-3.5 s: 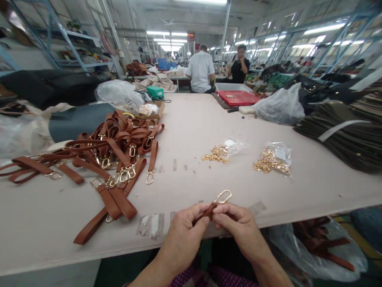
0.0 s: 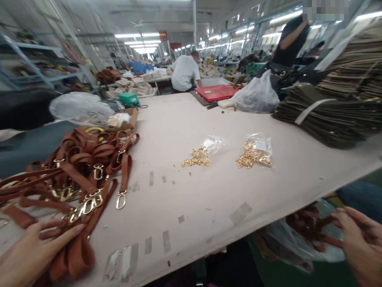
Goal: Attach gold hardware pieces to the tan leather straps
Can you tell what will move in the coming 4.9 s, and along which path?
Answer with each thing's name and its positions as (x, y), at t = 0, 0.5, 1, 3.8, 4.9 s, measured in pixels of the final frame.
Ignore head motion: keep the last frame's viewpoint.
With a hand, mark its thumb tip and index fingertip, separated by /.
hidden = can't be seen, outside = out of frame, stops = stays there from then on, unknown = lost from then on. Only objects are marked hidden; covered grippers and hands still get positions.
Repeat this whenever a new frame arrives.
tan leather strap with gold clasp: hidden (39, 280) (102, 256) (188, 227) (249, 264)
right hand: (335, 218)/(340, 201) (191, 176)/(190, 173) (189, 186)/(192, 184) (202, 226)/(198, 226) (261, 235)/(247, 239)

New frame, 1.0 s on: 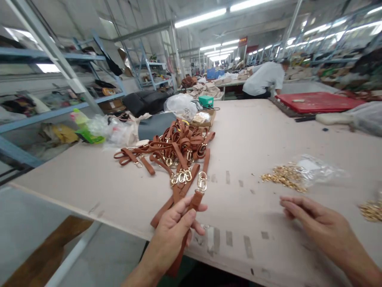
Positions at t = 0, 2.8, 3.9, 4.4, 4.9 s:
tan leather strap with gold clasp: (190, 217) (294, 249) outside hidden hidden
left hand: (197, 208)/(202, 199) (308, 259)/(308, 253) unknown
right hand: (283, 202)/(281, 202) (310, 259)/(305, 256) outside unknown

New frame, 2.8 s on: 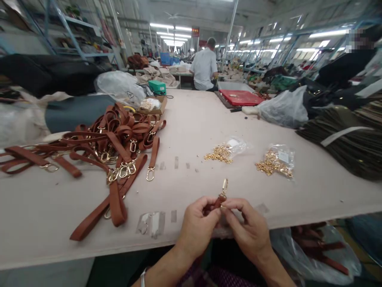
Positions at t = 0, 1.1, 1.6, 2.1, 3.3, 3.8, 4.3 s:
tan leather strap with gold clasp: (216, 206) (263, 248) hidden hidden hidden hidden hidden
tan leather strap with gold clasp: (154, 154) (154, 154) (154, 154) (154, 154) (174, 161) (198, 208) (210, 232)
right hand: (227, 209)/(225, 208) (281, 230)/(263, 232) unknown

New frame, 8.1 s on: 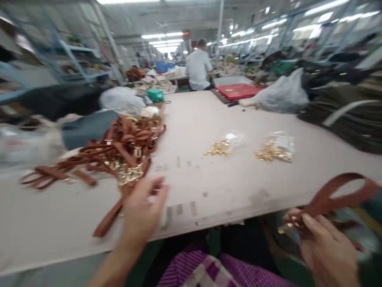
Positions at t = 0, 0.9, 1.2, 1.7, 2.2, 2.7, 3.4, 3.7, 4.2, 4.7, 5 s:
tan leather strap with gold clasp: (127, 192) (133, 206) (135, 211) (176, 206) (190, 238) (203, 213) (212, 210) (215, 208) (216, 195) (210, 196) (208, 198)
right hand: (308, 217)/(303, 217) (247, 176)/(243, 170) (226, 164)/(226, 157) (222, 176)/(221, 176) (207, 213)/(206, 216) (207, 218)/(207, 222) (217, 213)/(217, 219) (219, 207)/(222, 212) (235, 184)/(237, 185) (269, 161)/(264, 161) (254, 167)/(254, 166)

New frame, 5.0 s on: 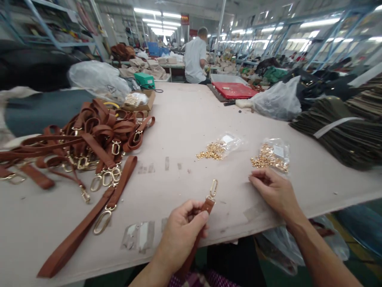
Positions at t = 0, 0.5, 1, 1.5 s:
tan leather strap with gold clasp: (202, 217) (203, 216) (207, 223) (218, 230)
left hand: (210, 212)/(211, 213) (208, 218)/(215, 217) (211, 226)/(219, 224) (223, 237)/(230, 232)
right hand: (252, 177)/(251, 175) (218, 222)/(212, 225) (216, 220)/(223, 215) (229, 233)/(236, 219)

